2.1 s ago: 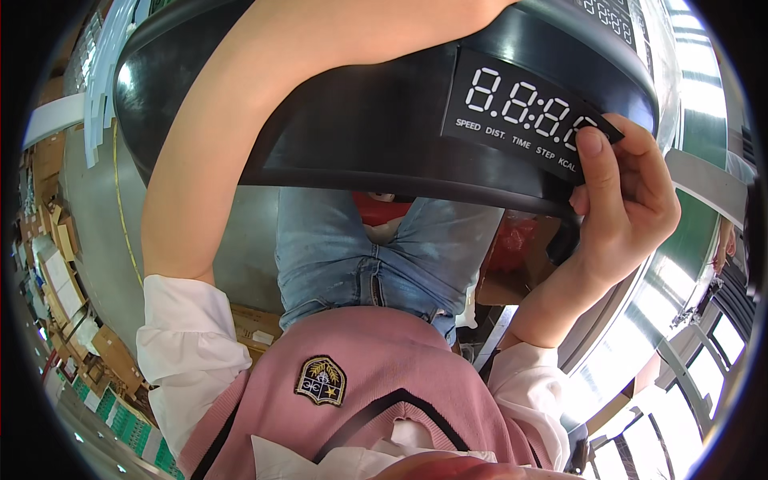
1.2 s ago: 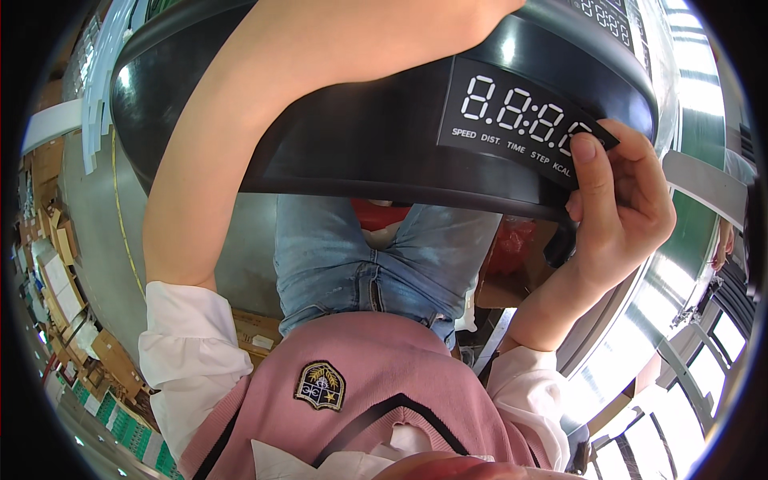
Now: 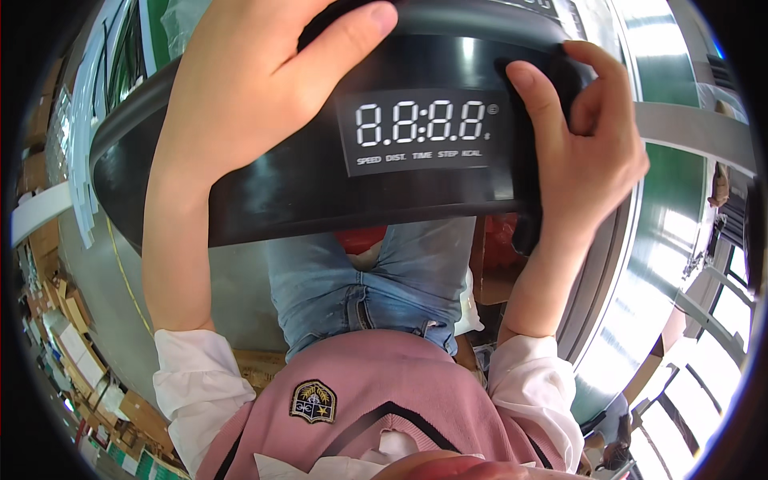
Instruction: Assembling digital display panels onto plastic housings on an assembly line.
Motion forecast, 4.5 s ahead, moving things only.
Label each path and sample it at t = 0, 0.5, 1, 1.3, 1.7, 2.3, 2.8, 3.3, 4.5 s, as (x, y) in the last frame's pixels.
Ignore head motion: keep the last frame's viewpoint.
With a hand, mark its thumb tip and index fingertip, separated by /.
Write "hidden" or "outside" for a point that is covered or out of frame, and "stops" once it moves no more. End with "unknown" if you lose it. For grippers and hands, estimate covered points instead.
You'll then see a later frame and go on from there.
black plastic console housing: (330, 138) outside (468, 389) (717, 331) (678, 343) hidden hidden hidden hidden
black digital display panel: (422, 130) (418, 111) (651, 394) (661, 427) hidden hidden hidden hidden hidden
black digital display panel: hidden hidden hidden hidden hidden (515, 32) (511, 54) (498, 306) (460, 86)
left hand: (412, 10)/outside (410, 116)/outside outside outside (262, 324)/(241, 324) (292, 63)/(283, 49) (362, 63)/(361, 43) (384, 74)/(420, 151) (248, 38)/outside
right hand: (488, 88)/(549, 53) (516, 63)/(613, 25) (616, 449)/(687, 405) outside/(662, 474) (678, 295)/(693, 301) (493, 38)/(491, 9) (508, 37)/(508, 26) (634, 231)/(695, 130) (527, 121)/(575, 102)

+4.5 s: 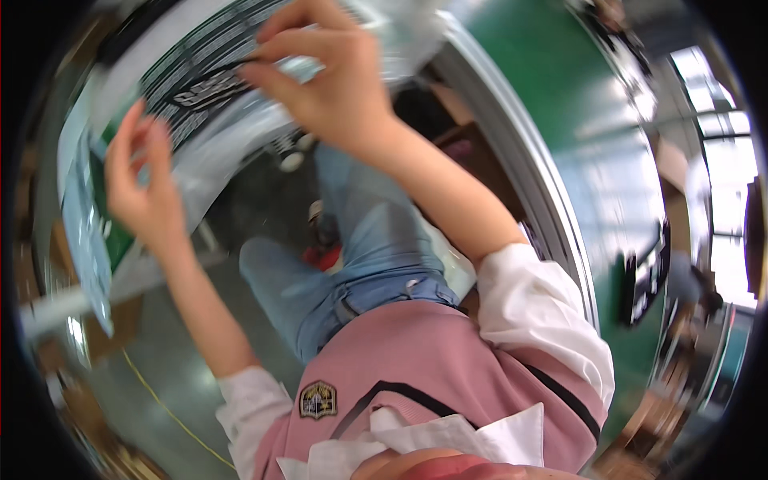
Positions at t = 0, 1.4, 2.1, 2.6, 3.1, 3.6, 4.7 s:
black plastic console housing: (646, 274) (670, 300) (453, 217) (214, 173) (213, 168) (193, 165) (183, 161)
black digital display panel: (214, 86) hidden (642, 108) (324, 19) (304, 39) (279, 65) (275, 107)
left hand: (161, 122)/(147, 102) (501, 171)/(536, 133) (134, 276)/(125, 230) (121, 219)/(105, 218) (231, 93)/(197, 73) (218, 70)/(201, 83) (215, 69)/(194, 90)
right hand: (262, 76)/(274, 51) (581, 212)/(639, 192) (601, 146)/(641, 129) (352, 46)/(357, 10) (338, 33)/outside (308, 55)/(309, 38) (297, 72)/(299, 63)

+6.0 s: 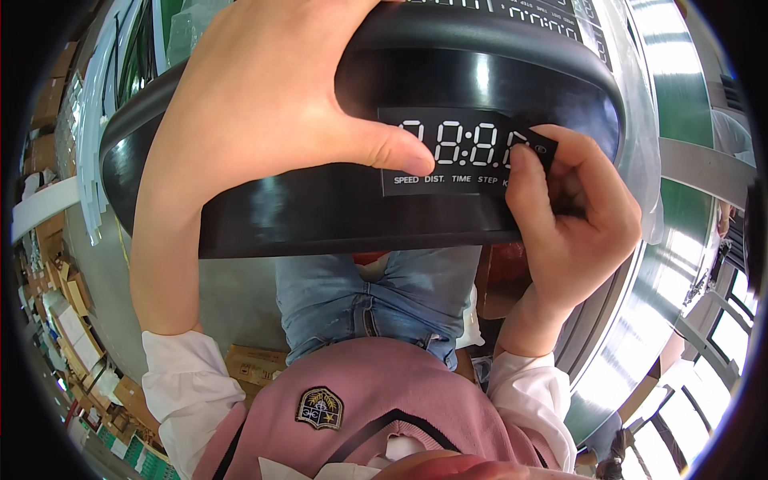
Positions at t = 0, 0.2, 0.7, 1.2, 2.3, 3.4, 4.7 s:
black plastic console housing: (360, 150) (369, 143) (391, 134) (409, 139) (664, 247) (684, 344) (684, 344)
black digital display panel: (462, 150) (463, 151) (454, 153) (452, 159) (629, 435) hidden hidden
left hand: (447, 150)/(375, 7) (454, 149)/(381, 5) (458, 145)/(376, 6) (409, 143)/(417, 10) unknown
right hand: (523, 148)/(536, 134) (522, 146)/(539, 134) (521, 144)/(541, 145) (536, 141)/(559, 169) (628, 477)/(651, 462) (496, 85)/(503, 8) (309, 181)/(306, 140)

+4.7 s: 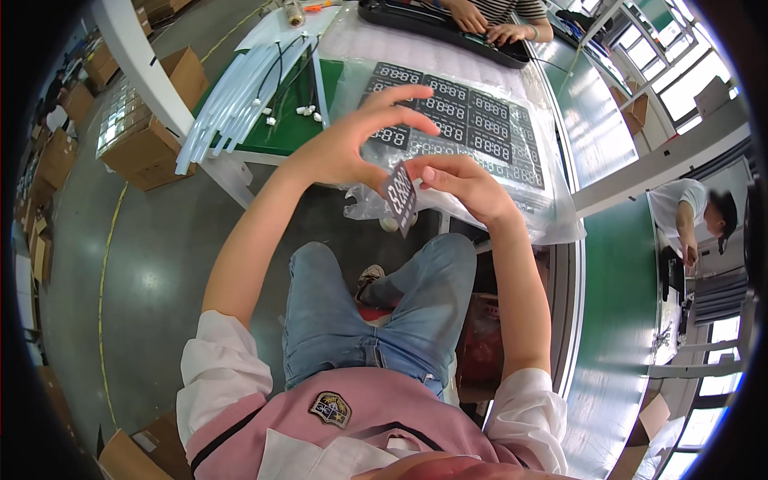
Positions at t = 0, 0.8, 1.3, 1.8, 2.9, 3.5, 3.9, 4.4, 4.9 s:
black digital display panel: (400, 197) (491, 55) (477, 49) (462, 47) (450, 53) (444, 55) (442, 57) stops
left hand: (402, 184)/(429, 132) (458, 96)/(452, 82) (444, 91)/(439, 88) (439, 88)/(436, 86) (436, 91)/(434, 88) (429, 89)/(430, 86) stops
right hand: (426, 171)/(409, 171) (506, 79)/(513, 73) (456, 91)/(473, 67) (456, 94)/(471, 69) (450, 100)/(462, 70) (441, 101)/(455, 72) stops

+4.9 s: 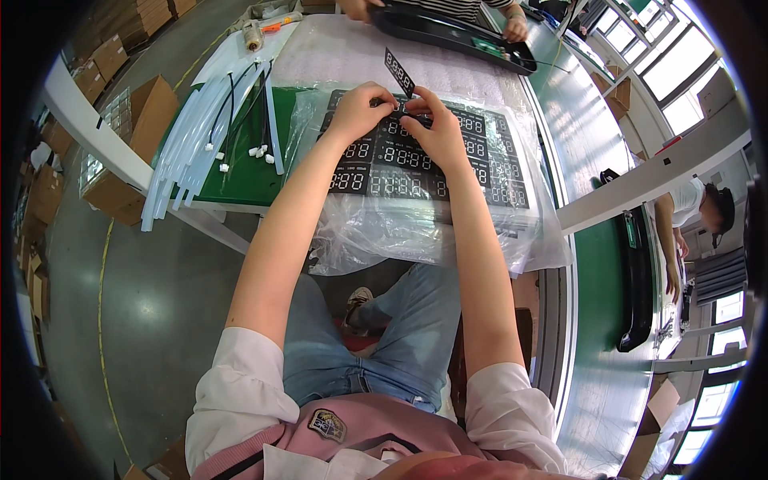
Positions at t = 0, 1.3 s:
black digital display panel: (400, 73) (482, 132)
right hand: (406, 120)/(415, 89) (512, 171)/(520, 164)

